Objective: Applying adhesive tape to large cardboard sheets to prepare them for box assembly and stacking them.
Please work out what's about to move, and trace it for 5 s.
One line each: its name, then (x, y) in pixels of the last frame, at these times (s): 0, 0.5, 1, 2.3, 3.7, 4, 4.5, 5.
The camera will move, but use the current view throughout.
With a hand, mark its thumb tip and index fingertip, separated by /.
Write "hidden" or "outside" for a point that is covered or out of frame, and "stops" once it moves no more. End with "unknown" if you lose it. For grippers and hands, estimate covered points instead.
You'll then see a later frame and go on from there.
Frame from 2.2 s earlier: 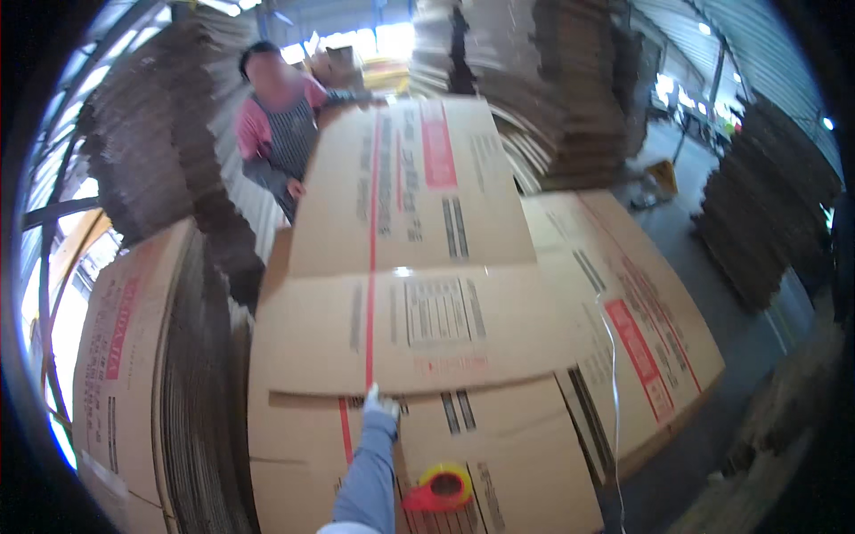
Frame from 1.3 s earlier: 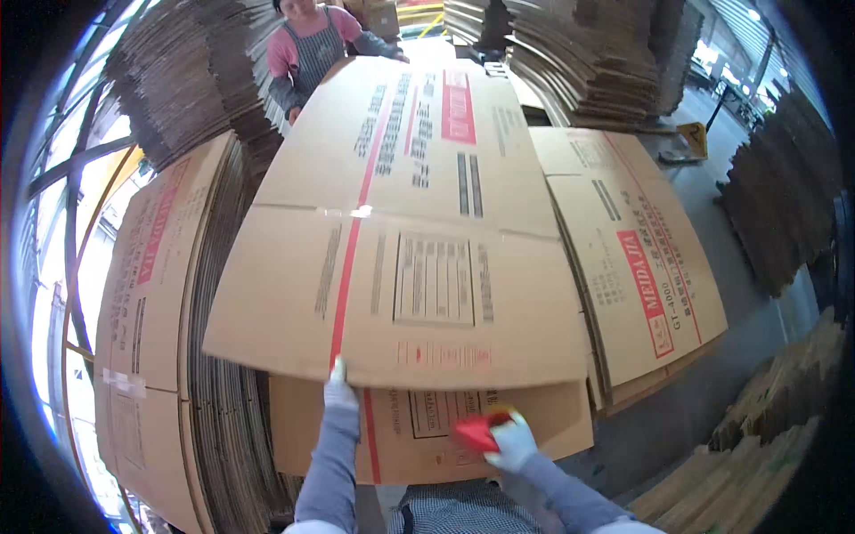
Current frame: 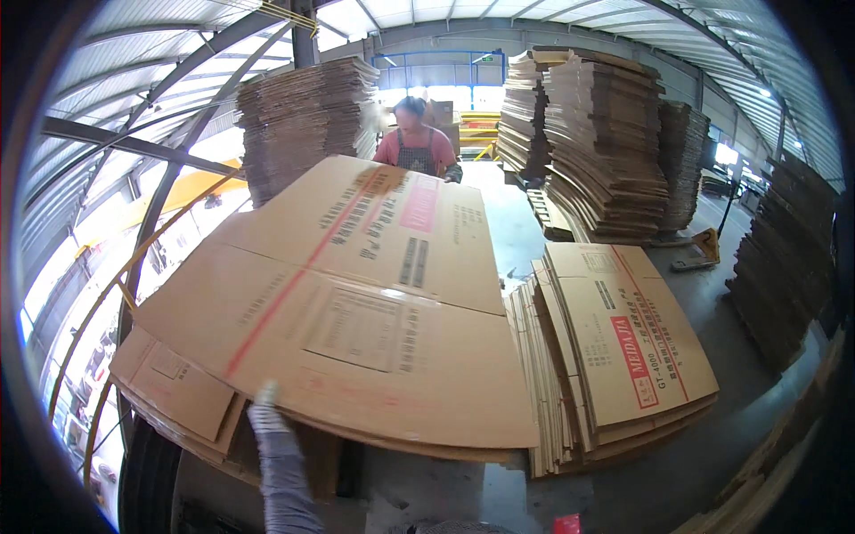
red tape dispenser with yellow roll: (568, 525) (498, 499) hidden (252, 437) (616, 526) (606, 518) (599, 513) (597, 502)
large printed cardboard sheet: (367, 274) (206, 315) (188, 324) (194, 309) hidden (287, 389) stops
large printed cardboard sheet: (625, 320) (625, 320) (625, 320) (625, 320) (641, 350) (636, 340) (643, 336) (618, 320)
left hand: (267, 380)/(276, 373) (175, 388)/(183, 385) (160, 381)/(162, 388) (155, 430)/(149, 428) (594, 429)/(585, 430) (595, 423)/(587, 432) (622, 426)/(615, 430) (592, 421)/(584, 424)
right hand: outside (493, 511)/(498, 508) (477, 512)/(485, 506) (241, 449)/(245, 442) (624, 516)/(619, 521) (615, 510)/(611, 515) (605, 509)/(605, 510) (643, 406)/(640, 405)

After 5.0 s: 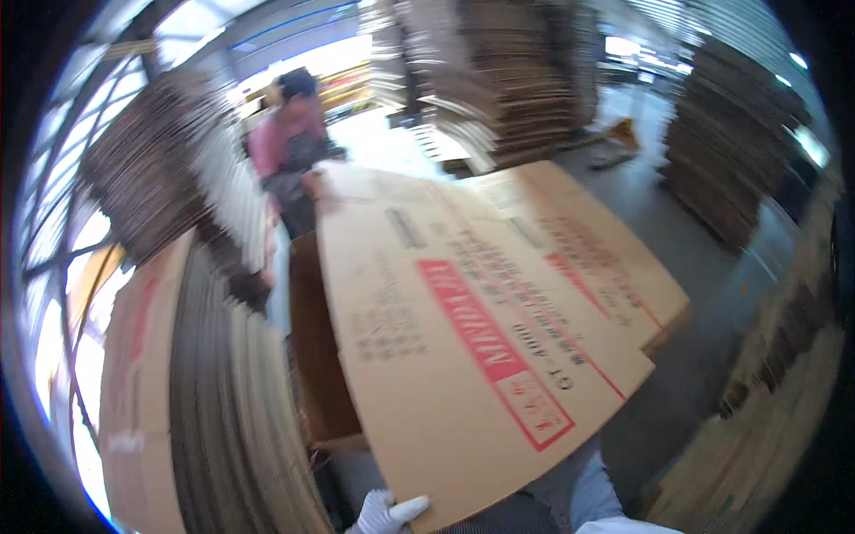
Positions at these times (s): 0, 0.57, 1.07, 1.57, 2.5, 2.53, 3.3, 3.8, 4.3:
red tape dispenser with yellow roll: (546, 498) (530, 494) (576, 474) (507, 508) (429, 511) (438, 509) (571, 436) (599, 478) (613, 434)
large printed cardboard sheet: (461, 320) (392, 333) (391, 355) (383, 367) stops
large printed cardboard sheet: hidden hidden hidden (414, 491) (404, 492) (412, 486) (413, 483) (413, 486) (431, 478)
left hand: (421, 503)/(422, 497) (291, 498)/(285, 499) (439, 474)/(452, 476) (443, 493)/(490, 487) (347, 515)/(358, 515) (349, 512)/(359, 513) (341, 511)/(352, 515) (338, 503)/(331, 517) (501, 451)/(496, 451)
right hand: (562, 397)/(560, 390) (519, 495)/(521, 494) (584, 468)/(578, 466) (522, 523)/(513, 505) (435, 518)/(447, 496) (446, 517)/(457, 495) (571, 453)/(574, 432) (598, 484)/(616, 464) (617, 431)/(616, 428)

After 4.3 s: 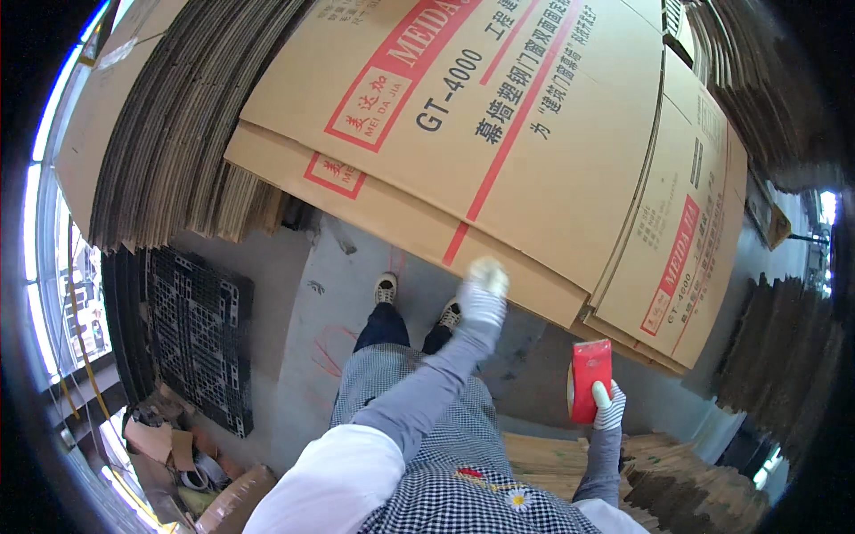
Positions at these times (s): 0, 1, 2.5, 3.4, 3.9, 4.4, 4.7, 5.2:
red tape dispenser with yellow roll: (589, 380) (402, 345) (541, 291) (510, 274) (505, 274) (502, 277) (511, 293) (565, 410)
large printed cardboard sheet: (474, 87) (474, 87) (474, 87) (449, 112) (445, 105) (447, 93) (480, 87) (490, 62)
left hand: (503, 271)/(498, 265) (375, 304)/(404, 303) (300, 258)/(284, 252) (372, 260)/(373, 249) (487, 307)/(495, 304) (244, 226)/(260, 216) (372, 269)/(386, 270) (345, 245)/(353, 238)
right hand: (597, 384)/(596, 378) (413, 375)/(427, 342) (530, 324)/(563, 305) (496, 307)/(512, 279) (496, 306)/(512, 279) (488, 307)/(510, 287) (494, 325)/(523, 309) (554, 408)/(559, 406)

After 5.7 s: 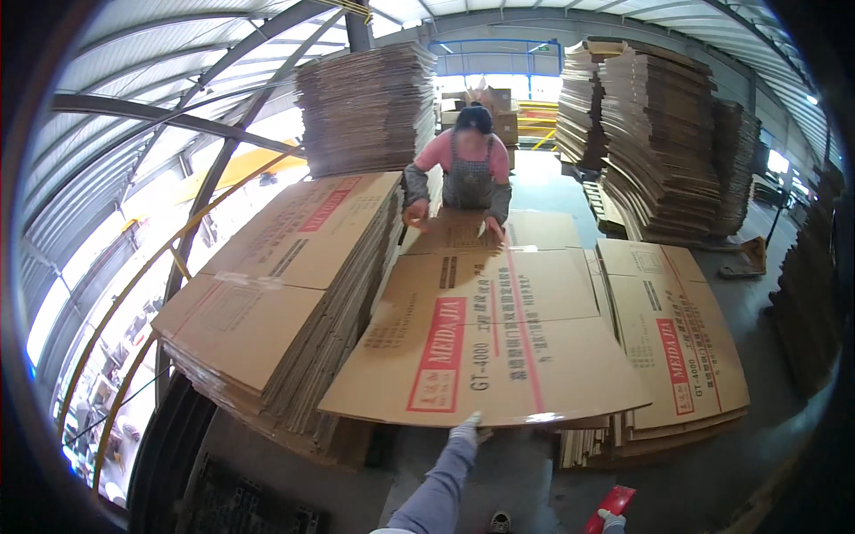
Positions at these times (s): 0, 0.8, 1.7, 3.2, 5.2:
red tape dispenser with yellow roll: (611, 509) outside outside (624, 526) (633, 482)
large printed cardboard sheet: (481, 327) (452, 451) (454, 436) (484, 349) (499, 347)
left hand: (479, 413)/(478, 411) outside outside (424, 454)/(432, 453) (549, 486)/(556, 463)
right hand: (597, 511)/(600, 513) outside (617, 533)/(623, 531) (611, 526)/(623, 527) (637, 480)/(632, 482)

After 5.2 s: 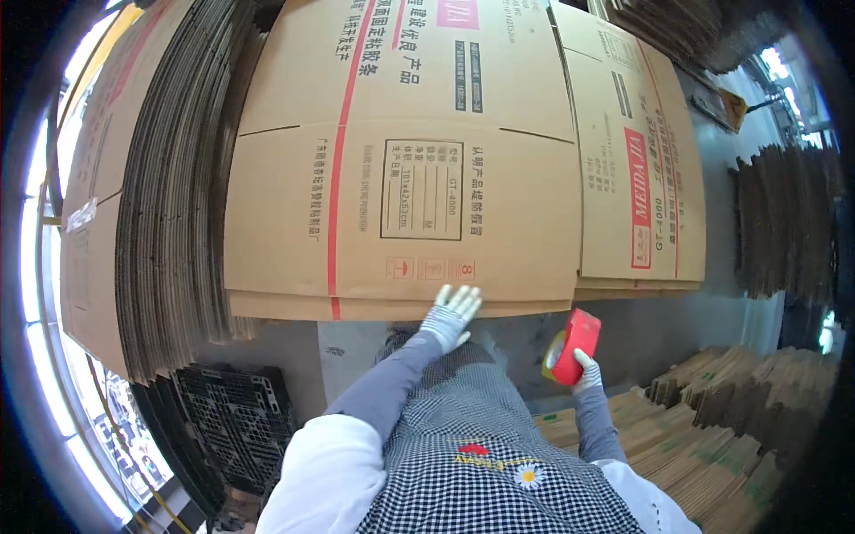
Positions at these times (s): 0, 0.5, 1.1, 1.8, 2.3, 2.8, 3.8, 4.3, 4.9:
red tape dispenser with yellow roll: (572, 347) (492, 233) (429, 122) (531, 131) (503, 134) (451, 162) (428, 136) (445, 137) (552, 145)
left hand: (471, 333)/(479, 302) (409, 179)/(487, 189) (302, 117)/(292, 118) (315, 127)/(323, 127) (376, 144)/(395, 151) (402, 147)/(412, 143) (299, 144)/(296, 146) (311, 155)/(318, 154) (330, 134)/(337, 133)
right hand: (578, 350)/(570, 342) (509, 267)/(498, 234) (419, 120)/(445, 114) (517, 127)/(543, 120) (506, 126)/(512, 131) (459, 159)/(467, 156) (422, 130)/(441, 128) (442, 130)/(455, 134) (528, 165)/(534, 157)

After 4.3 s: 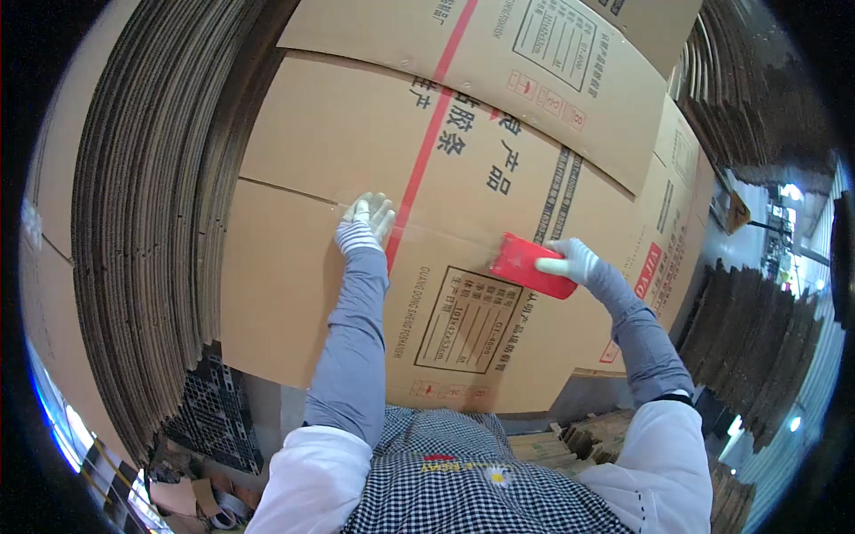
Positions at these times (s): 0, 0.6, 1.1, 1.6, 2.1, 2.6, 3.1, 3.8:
red tape dispenser with yellow roll: (533, 266) (608, 287) (583, 405) (570, 384) (517, 419) (401, 471) (203, 497) (181, 452)
large printed cardboard sheet: (521, 53) (521, 53) (518, 69) (497, 162) (488, 211) (54, 330) hidden hidden
left hand: (362, 200)/(368, 196) (395, 183)/(401, 179) (454, 101)/(463, 108) (350, 376)/(348, 363) (382, 395)/(377, 375) outside unknown
right hand: (538, 267)/(541, 259) (579, 295)/(587, 289) (594, 404)/(587, 400) (564, 382)/(570, 385) (583, 378)/(568, 363) (483, 450)/(459, 424) (209, 512)/(199, 482) (194, 470)/(180, 437)

